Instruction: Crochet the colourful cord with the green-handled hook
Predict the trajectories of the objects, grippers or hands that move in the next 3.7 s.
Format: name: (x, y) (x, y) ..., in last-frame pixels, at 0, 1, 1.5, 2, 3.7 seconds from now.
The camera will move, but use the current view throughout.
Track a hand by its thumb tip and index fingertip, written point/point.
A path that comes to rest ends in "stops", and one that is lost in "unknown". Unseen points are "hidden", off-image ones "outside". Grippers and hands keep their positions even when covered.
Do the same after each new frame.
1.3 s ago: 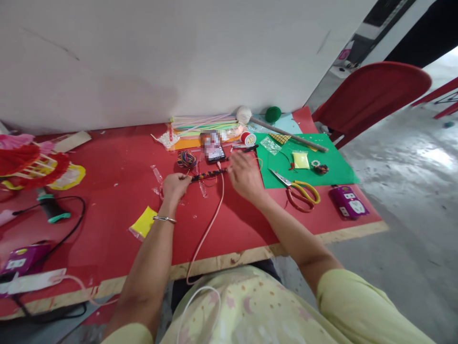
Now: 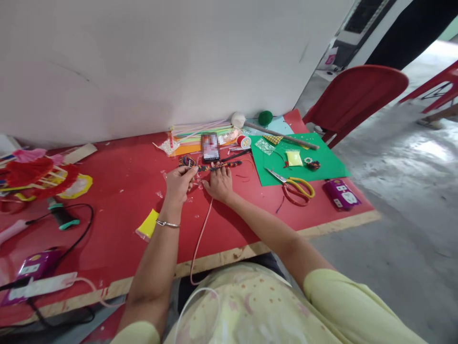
dark braided cord with colourful accents: (218, 166) (217, 168) (211, 165) (195, 169) (180, 178)
black smartphone: (210, 147) (210, 147) (196, 133) (164, 136) hidden
left hand: (198, 168)/(194, 175) (198, 170)/(194, 177) (191, 170)/(188, 178) (166, 166)/(163, 173) (176, 145)/(170, 152)
right hand: (203, 180)/(213, 168) (198, 163)/(203, 147) (196, 153)/(203, 136) (181, 167)/(183, 164) (155, 329)/(151, 336)

